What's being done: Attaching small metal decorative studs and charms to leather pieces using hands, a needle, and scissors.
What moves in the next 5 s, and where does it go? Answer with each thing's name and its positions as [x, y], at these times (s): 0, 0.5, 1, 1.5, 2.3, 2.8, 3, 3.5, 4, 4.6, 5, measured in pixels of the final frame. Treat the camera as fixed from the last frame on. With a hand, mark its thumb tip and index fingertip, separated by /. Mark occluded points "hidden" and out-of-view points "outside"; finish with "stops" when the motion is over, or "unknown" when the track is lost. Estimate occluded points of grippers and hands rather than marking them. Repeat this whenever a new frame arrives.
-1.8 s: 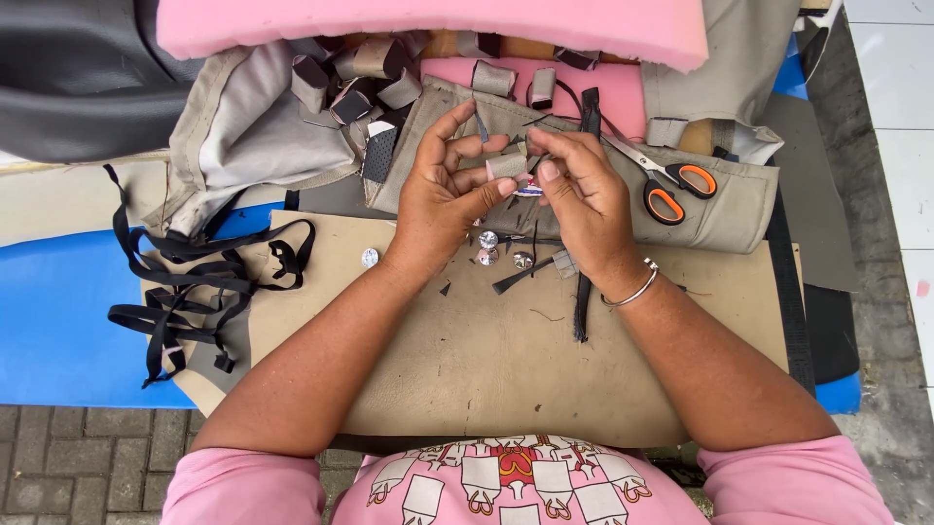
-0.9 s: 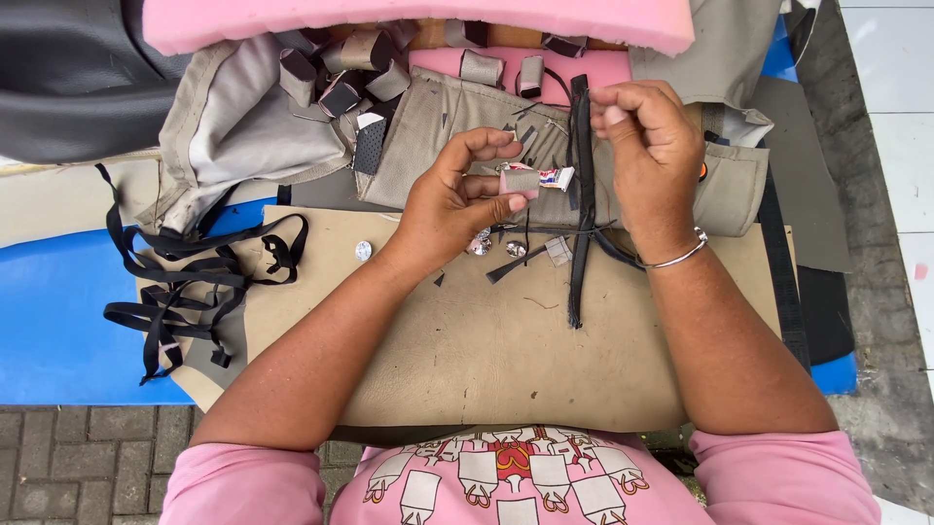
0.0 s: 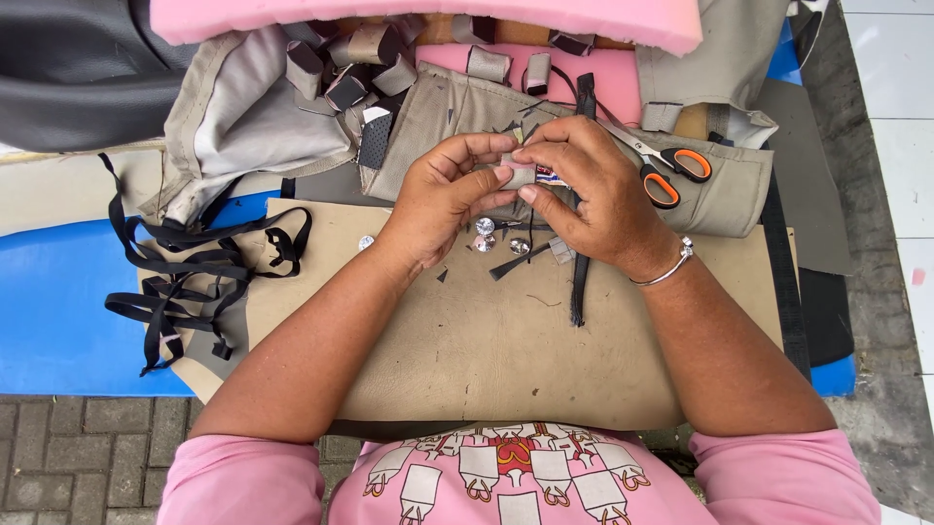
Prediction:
pink foam block wrapped in grey leather: [517, 171] [525, 167] [522, 165] [522, 168] [471, 143] [491, 155] [494, 156] [505, 175] [493, 168] [506, 181] [505, 182]
small glue tube: [547, 175] hidden hidden hidden [516, 171] [568, 147] [565, 159] [551, 144] [561, 151] [557, 156] [550, 161]
left hand: [509, 172]/[510, 142] [533, 195]/[520, 122] [516, 174]/[511, 144] [530, 192]/[513, 147] [490, 158]/[480, 124] [501, 171]/[481, 113] [503, 173]/[483, 124] [517, 194]/[515, 158] [492, 187]/[490, 110] [520, 201]/[522, 149] [519, 200]/[523, 150]
right hand: [521, 182]/[516, 157] [535, 172]/[532, 148] [529, 177]/[527, 142] [534, 167]/[529, 147] [516, 181]/[519, 161] [560, 154]/[565, 124] [544, 155]/[532, 131] [557, 146]/[534, 122] [556, 153]/[554, 124] [554, 151]/[551, 137] [549, 156]/[543, 144]

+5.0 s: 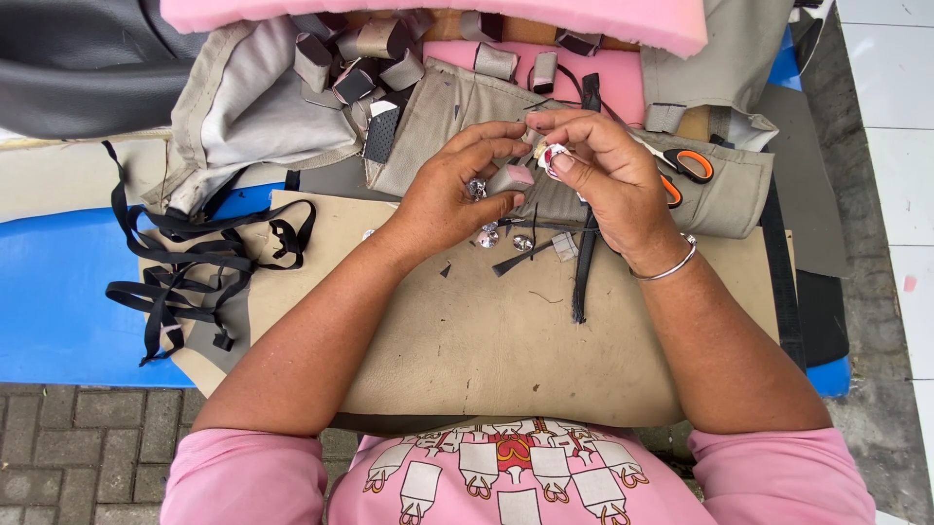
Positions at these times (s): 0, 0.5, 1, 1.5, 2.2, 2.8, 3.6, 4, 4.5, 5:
pink foam block wrapped in grey leather: [511, 179] [509, 175] [510, 170] [512, 169] [511, 157] [499, 174] hidden hidden hidden hidden
small glue tube: [556, 159] [584, 142] [578, 143] [562, 152] [559, 161] [557, 158] [552, 159] [528, 163] [516, 164] [517, 159]
left hand: [524, 197]/[529, 148] [519, 194]/[528, 145] [517, 192]/[514, 130] [522, 188]/[517, 134] [519, 177]/[499, 139] [506, 190]/[507, 158] [533, 179]/[517, 155] [523, 172]/[520, 160] [514, 165]/[511, 164] [513, 162]/[512, 158]
right hand: [555, 154]/[549, 142] [577, 131]/[573, 117] [574, 142]/[574, 115] [559, 149]/[566, 134] [555, 148]/[556, 141] [552, 143]/[556, 136] [555, 145]/[565, 134] [533, 157]/[537, 160] [521, 160]/[523, 164] [521, 162]/[527, 158]

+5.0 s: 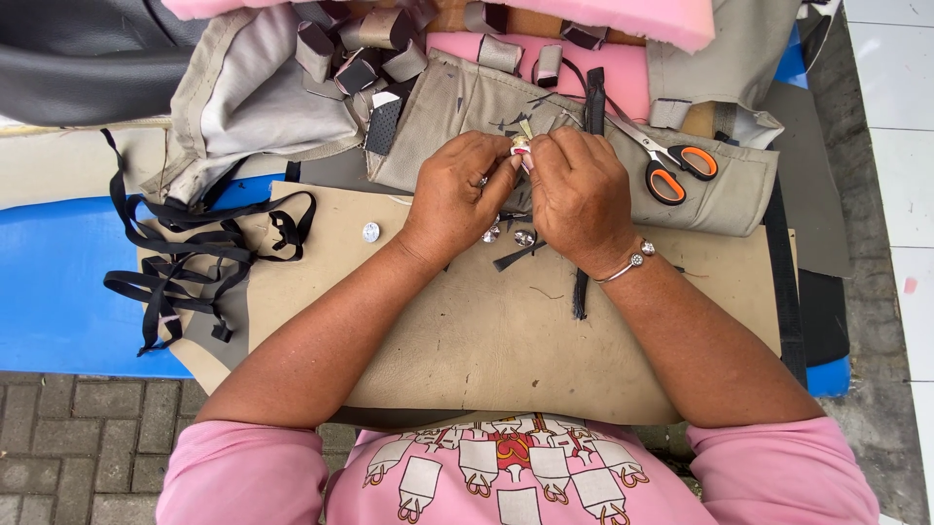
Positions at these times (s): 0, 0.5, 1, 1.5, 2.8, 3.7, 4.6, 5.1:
pink foam block wrapped in grey leather: hidden hidden hidden [505, 156] [507, 146] [507, 136] [530, 212] [527, 187]
small glue tube: [521, 150] [544, 151] [554, 145] [524, 130] [552, 148] [540, 135] stops
small tapered leather scrap: [514, 257] [514, 257] [514, 257] [514, 257] [514, 257] [536, 242] [569, 152] [534, 168]
left hand: [516, 154]/[516, 150] [522, 163]/[523, 152] [523, 154]/[521, 141] [509, 173]/[491, 129] [489, 166]/[489, 77] [502, 158]/[484, 72] [519, 231]/[537, 156] [524, 206]/[528, 127]
right hand: [525, 154]/[531, 150] [537, 161]/[541, 150] [546, 138]/[546, 140] [551, 122]/[548, 126] [577, 118]/[586, 113] [577, 219]/[567, 220] [592, 148]/[594, 145] [552, 162]/[541, 167]

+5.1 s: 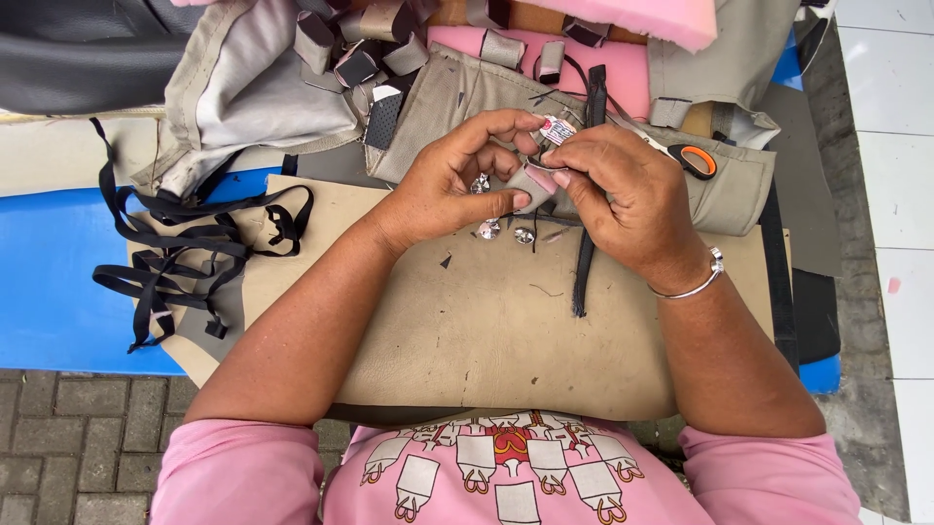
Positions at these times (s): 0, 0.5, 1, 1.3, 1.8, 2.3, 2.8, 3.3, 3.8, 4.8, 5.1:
pink foam block wrapped in grey leather: [531, 185] [528, 175] [521, 159] [529, 159] [527, 143] [473, 96] [380, 29] [478, 105] [485, 138] [469, 124] [473, 125]
small glue tube: [559, 133] [559, 133] [559, 133] [559, 133] [559, 133] [559, 133] [559, 133] [559, 133] [593, 79] [592, 89] [592, 89]
long thick black leather strip: [588, 241] [588, 241] [588, 241] [588, 241] [588, 241] [588, 241] [588, 241] [588, 241] [588, 241] [576, 205] [583, 210]
left hand: [528, 204]/[534, 125] [525, 189]/[531, 133] [519, 171]/[523, 125] [520, 177]/[527, 124] [523, 167]/[527, 122] [477, 113]/[469, 82] [373, 38]/[350, 29] [482, 128]/[474, 91] [478, 154]/[483, 117] [465, 142]/[461, 111] [471, 143]/[464, 94]
right hand: [558, 160]/[547, 165] [558, 167]/[538, 168] [525, 194]/[531, 135] [531, 178]/[538, 134] [551, 153]/[544, 125] [572, 134]/[574, 120] [617, 115]/[615, 103] [664, 111]/[658, 107] [601, 108]/[606, 105] [570, 178]/[570, 180] [668, 141]/[660, 146]

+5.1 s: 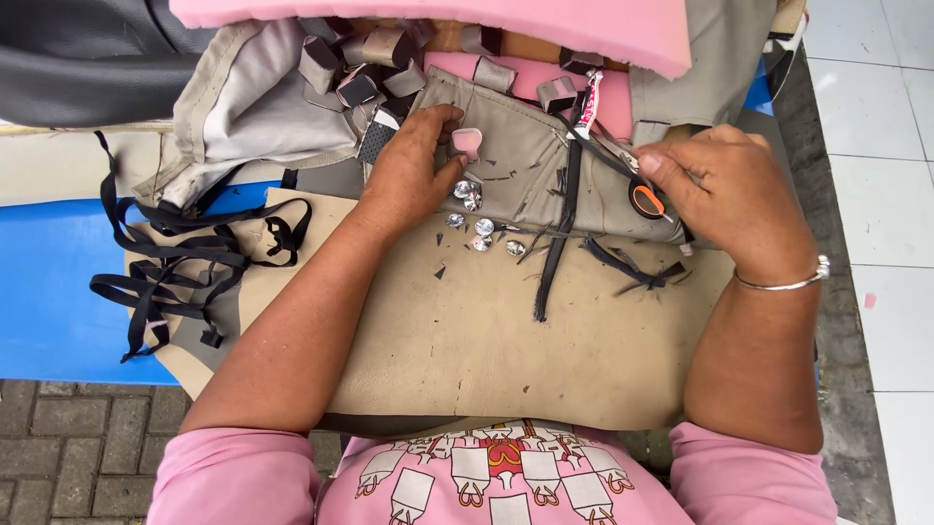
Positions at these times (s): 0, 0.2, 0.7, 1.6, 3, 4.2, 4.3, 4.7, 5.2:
pink foam block wrapped in grey leather: [466, 143] [467, 153] [468, 151] [476, 169] [387, 71] [477, 132] [484, 129] [496, 162] [487, 168]
orange and black scissors: [639, 181] [639, 175] [658, 190] [651, 174] stops
long thick black leather strip: [569, 204] [569, 204] [569, 204] [569, 204] [569, 204] [569, 204] [569, 204] [569, 204] [571, 276]
long thin black leather strip: [598, 150] [598, 150] [598, 150] [598, 150] [598, 150] [509, 189] [545, 193] [563, 195] [531, 192]
left hand: [463, 160]/[458, 115] [464, 168]/[466, 118] [473, 153]/[475, 118] [484, 178]/[486, 151] [367, 59]/[368, 54] [490, 149]/[484, 120] [492, 147]/[487, 119] [502, 172]/[497, 143] [489, 184]/[488, 143]
right hand: [647, 159]/[640, 164] [642, 197]/[655, 171] [679, 205]/[656, 176] [643, 150]/[666, 126] [518, 213]/[520, 203] [541, 192]/[528, 174] [570, 193]/[558, 177] [585, 196]/[573, 176] [551, 227]/[549, 177]

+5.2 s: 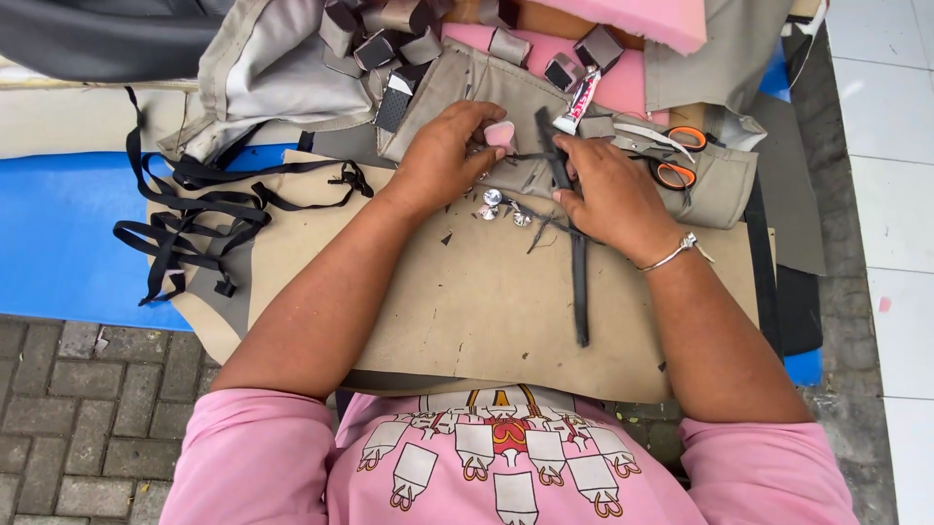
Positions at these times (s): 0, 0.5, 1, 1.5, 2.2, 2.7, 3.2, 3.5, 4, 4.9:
orange and black scissors: [660, 150] [660, 150] [649, 169] [642, 138] [649, 148] [649, 148] [649, 148] [649, 148] [649, 148] [631, 149]
long thick black leather strip: [574, 226] [539, 156] [483, 118] [586, 179] [555, 303] stops
long thin black leather strip: [540, 156] [540, 130] [540, 93] [564, 225] [564, 268] [658, 305] [644, 310] stops
short dark leather offcut: [625, 238] [625, 238] [625, 238] [625, 238] [625, 238] [606, 217] [737, 250] [737, 250] [737, 250] hidden
shiny silver stud: [487, 213] [487, 213] [487, 213] [487, 213] [487, 213] [487, 213] [507, 230] [534, 153] [512, 166] [512, 166]
left hand: [500, 154]/[501, 112] [546, 188]/[549, 153] [486, 131]/[517, 106] [540, 220]/[582, 168] [494, 183]/[500, 137] [485, 164]/[494, 126] [404, 225]/[401, 164] [409, 187]/[416, 158] [416, 169]/[429, 160] [477, 189]/[490, 147]
right hand: [559, 199]/[560, 149] [584, 135]/[595, 82] [659, 186]/[647, 137] [654, 161]/[650, 130] [546, 283]/[550, 229] [674, 229]/[656, 225] [508, 246]/[506, 221] [533, 173]/[531, 148] [541, 133]/[520, 131] [613, 176]/[635, 125]

